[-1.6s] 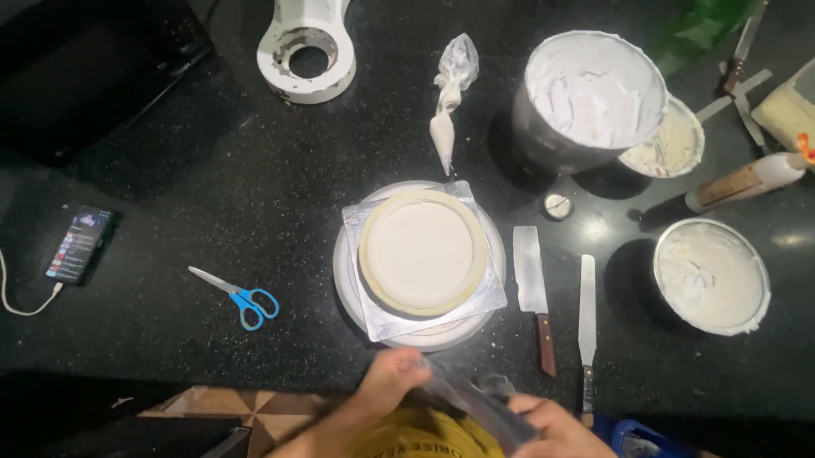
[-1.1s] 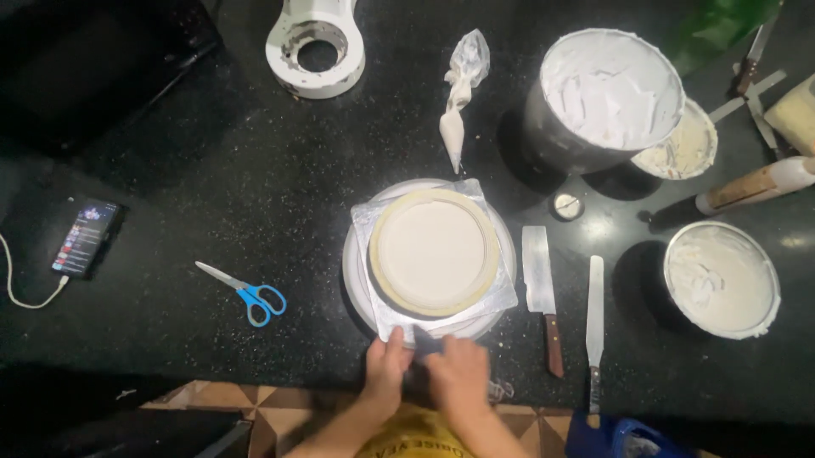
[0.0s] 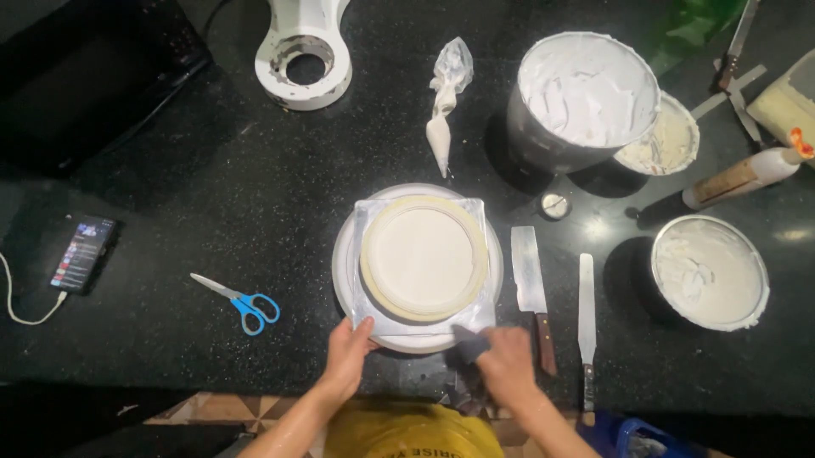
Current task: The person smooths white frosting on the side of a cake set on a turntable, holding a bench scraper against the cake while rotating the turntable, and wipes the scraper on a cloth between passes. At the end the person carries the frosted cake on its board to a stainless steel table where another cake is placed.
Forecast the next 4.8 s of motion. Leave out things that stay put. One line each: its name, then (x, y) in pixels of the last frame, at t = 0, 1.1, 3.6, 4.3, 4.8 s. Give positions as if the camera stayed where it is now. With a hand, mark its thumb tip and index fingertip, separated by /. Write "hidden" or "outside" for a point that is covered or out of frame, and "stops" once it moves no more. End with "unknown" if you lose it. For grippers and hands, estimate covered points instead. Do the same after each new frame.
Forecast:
pale yellow frosted cake on square board: (424, 260) (422, 258) (187, 156) stops
round white cake turntable: (419, 268) (422, 265) (398, 239) stops
left hand: (368, 321)/(376, 314) (354, 297)/(364, 294) (131, 337)/(162, 305) outside outside

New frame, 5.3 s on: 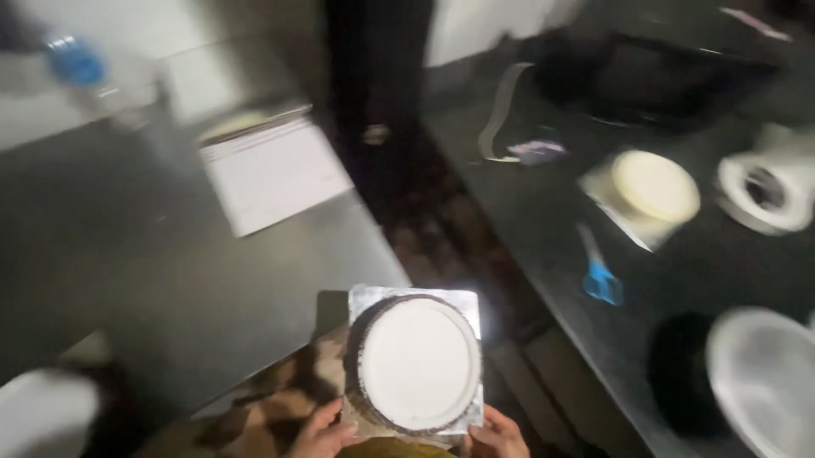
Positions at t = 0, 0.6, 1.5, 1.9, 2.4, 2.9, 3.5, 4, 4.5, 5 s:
white-topped chocolate-sided cake on silver board: (416, 364) (705, 434) (767, 399) (767, 399) (767, 399) (767, 399) (763, 394) stops
round white cake turntable: (768, 388) (768, 388) (768, 388) (768, 388) (768, 388) (768, 388) (761, 404) (765, 412) (758, 407) (762, 413)
left hand: (349, 415)/(349, 395) (625, 410)/(641, 401) (658, 433)/(678, 417) outside outside (689, 415)/(682, 417) (683, 416)/(675, 424) (685, 412)/(679, 421) (673, 401)/(669, 406) (680, 421)/(678, 430)
right hand: (470, 428)/(463, 409) outside outside outside outside outside outside outside outside outside

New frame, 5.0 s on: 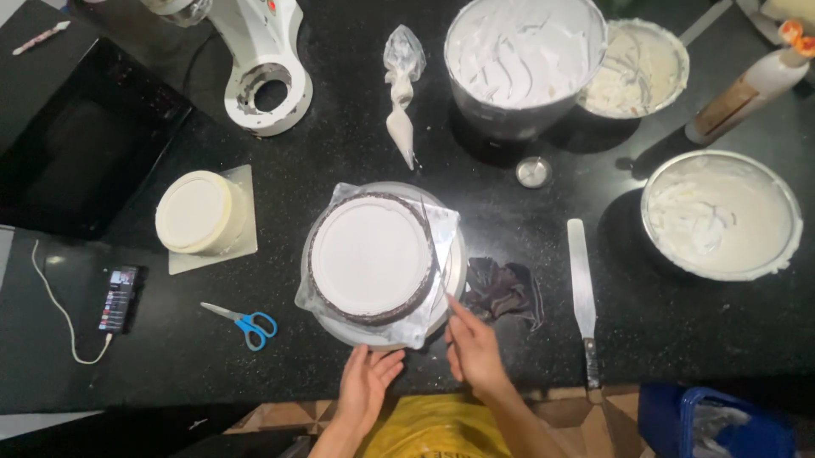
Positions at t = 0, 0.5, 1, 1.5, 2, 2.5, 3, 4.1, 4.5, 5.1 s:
broad knife with wooden handle: (438, 267) (443, 268) (443, 270) (453, 270) (450, 271) (454, 278) (452, 276) (449, 278) (441, 281) (449, 276)
right hand: (462, 318)/(457, 297) (462, 319)/(455, 297) (462, 321)/(454, 299) (468, 324)/(461, 301) (466, 328)/(458, 307) (471, 335)/(462, 314) (469, 338)/(461, 315) (463, 336)/(455, 315) (460, 333)/(454, 311) (465, 338)/(458, 316)

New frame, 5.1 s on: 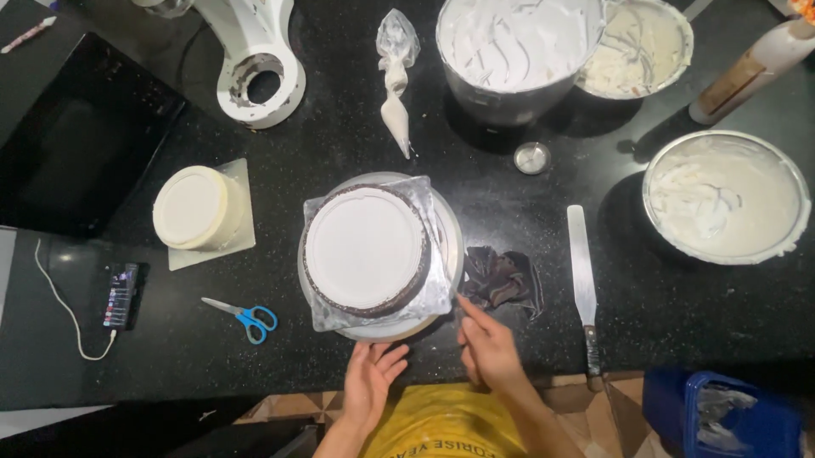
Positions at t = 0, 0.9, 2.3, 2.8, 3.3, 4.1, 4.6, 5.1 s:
white-topped chocolate-sided cake on silver board: (367, 249) (370, 248) (386, 244) (379, 247) stops
broad knife with wooden handle: (447, 265) (488, 271) (549, 283) (459, 273) (445, 272) stops
left hand: (367, 347)/(382, 331) (375, 343)/(396, 333) (356, 336)/(371, 325) (321, 320)/(344, 311) (338, 333)/(356, 320) (356, 342)/(373, 332) stops
right hand: (465, 326)/(458, 305) (507, 325)/(493, 310) (548, 345)/(538, 339) (465, 307)/(451, 316) (453, 302)/(437, 317) (449, 301)/(435, 314) stops

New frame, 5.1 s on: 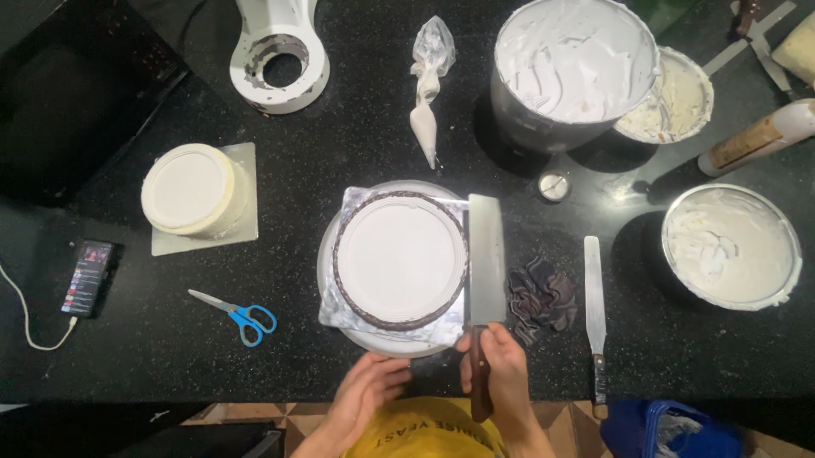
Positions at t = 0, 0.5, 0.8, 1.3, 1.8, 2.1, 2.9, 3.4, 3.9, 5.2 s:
broad knife with wooden handle: (485, 295) (482, 299) (482, 297) (481, 298) (513, 283) (489, 292) (477, 303) (470, 305) (480, 306) (627, 280)
dark wiping cloth: (542, 294) (542, 294) (542, 294) (542, 294) (542, 294) (542, 294) (542, 294) (542, 294) (542, 294) (564, 334)
left hand: (374, 362)/(387, 354) (376, 365)/(389, 352) (379, 365)/(392, 356) (376, 363)/(390, 353) (373, 356)/(385, 346) (368, 353)/(380, 340) (350, 346)/(363, 336) (348, 345)/(362, 339) (368, 355)/(384, 344) (575, 382)/(537, 316)
right hand: (485, 330)/(468, 340) (484, 329)/(469, 340) (483, 330)/(466, 343) (487, 330)/(472, 339) (504, 325)/(486, 330) (488, 346)/(493, 312) (479, 355)/(485, 318) (477, 359)/(483, 320) (479, 359)/(479, 334) (597, 332)/(593, 327)

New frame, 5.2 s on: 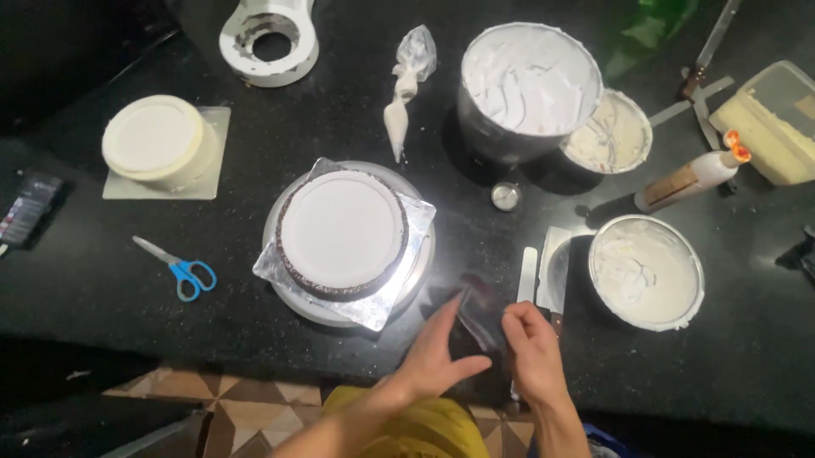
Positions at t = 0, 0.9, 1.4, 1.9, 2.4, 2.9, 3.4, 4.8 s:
dark wiping cloth: (476, 318) (436, 364) (426, 323) (401, 318) (387, 313) (428, 312) (372, 325) (444, 311)
left hand: (475, 358)/(454, 297) (435, 381)/(434, 377) (357, 321)/(362, 313) (305, 303)/(307, 292) (336, 317)/(343, 310) (305, 306)/(315, 299) (317, 301)/(327, 301) (313, 308)/(324, 303)
right hand: (505, 320)/(503, 315) (454, 412)/(452, 378) (381, 342)/(375, 333) (426, 306)/(421, 299) (391, 322)/(389, 318) (432, 298)/(429, 295) (385, 328)/(383, 324) (436, 296)/(432, 292)

